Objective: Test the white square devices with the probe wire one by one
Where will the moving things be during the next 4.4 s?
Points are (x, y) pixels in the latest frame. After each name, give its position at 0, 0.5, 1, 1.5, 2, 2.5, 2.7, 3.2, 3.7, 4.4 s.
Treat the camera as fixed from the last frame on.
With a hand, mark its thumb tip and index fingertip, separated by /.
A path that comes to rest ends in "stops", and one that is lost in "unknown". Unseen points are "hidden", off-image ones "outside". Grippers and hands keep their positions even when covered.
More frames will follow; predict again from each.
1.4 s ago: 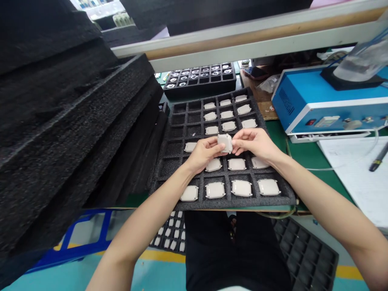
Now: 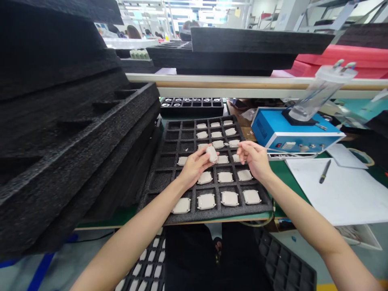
white square device: (212, 154) (222, 160) stops
probe wire: (239, 146) (234, 158) stops
left hand: (211, 153)/(213, 145) (222, 164)/(223, 152) (225, 166)/(227, 154) stops
right hand: (242, 145)/(238, 146) (236, 158)/(237, 158) stops

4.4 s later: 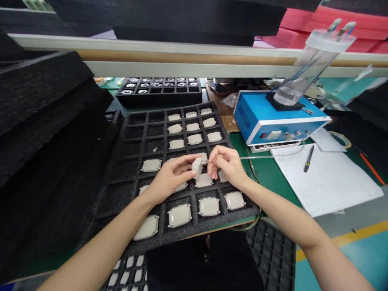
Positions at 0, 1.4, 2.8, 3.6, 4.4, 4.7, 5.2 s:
white square device: (197, 167) (191, 168) (181, 170) stops
white square device: (195, 139) (195, 139) (195, 139) (195, 144) (200, 152) (200, 152) (197, 140)
probe wire: (210, 162) (205, 166) (211, 153) (214, 150) (210, 155) (210, 155) (214, 153)
left hand: (199, 172)/(202, 156) (194, 171)/(194, 160) (185, 144)/(187, 146) (196, 146)/(198, 145) (202, 154)/(204, 152) (202, 153)/(205, 153) (200, 138)/(202, 139)
right hand: (212, 160)/(212, 162) (200, 165)/(199, 169) (213, 155)/(208, 156) (215, 150)/(212, 153) (207, 155)/(209, 154) (206, 154)/(210, 156) (212, 149)/(214, 154)

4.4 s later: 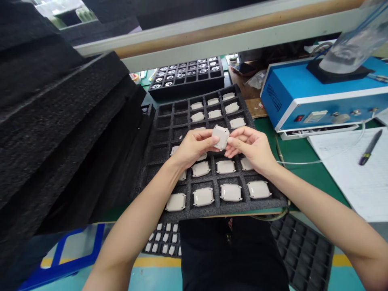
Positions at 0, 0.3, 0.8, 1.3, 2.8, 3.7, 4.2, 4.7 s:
white square device: (201, 156) (201, 156) (201, 156) (201, 156) (201, 156) (212, 150) (212, 151) (213, 160)
white square device: (221, 137) (220, 136) (219, 126) stops
probe wire: (232, 140) (231, 140) (236, 138) (233, 142) (230, 141) (227, 146) (225, 148) (227, 151)
left hand: (223, 138)/(226, 137) (223, 138)/(227, 138) (222, 124)/(224, 125) (181, 138)/(181, 137) (206, 134)/(204, 130) (215, 151)/(214, 142) (216, 152)/(214, 144) (216, 162)/(217, 152)
right hand: (228, 139)/(230, 139) (227, 139)/(231, 141) (234, 134)/(236, 139) (230, 139)/(231, 144) (227, 142)/(230, 143) (224, 147)/(227, 149) (221, 150)/(224, 151) (220, 159)/(215, 149)

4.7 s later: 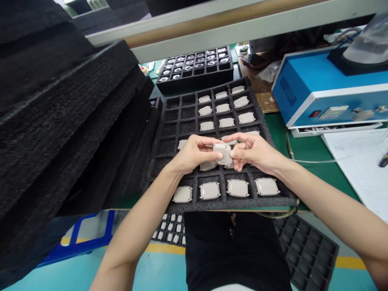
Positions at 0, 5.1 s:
white square device: (222, 154) (194, 150)

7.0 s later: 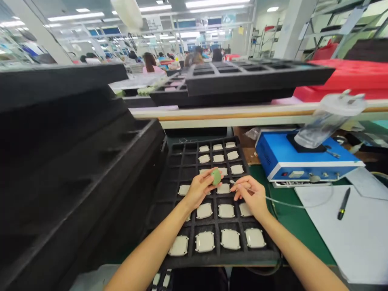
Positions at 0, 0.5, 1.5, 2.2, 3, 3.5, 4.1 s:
green square device: (216, 177) (226, 187) stops
left hand: (214, 175)/(217, 168) (227, 188)/(229, 178) (227, 192)/(229, 181) stops

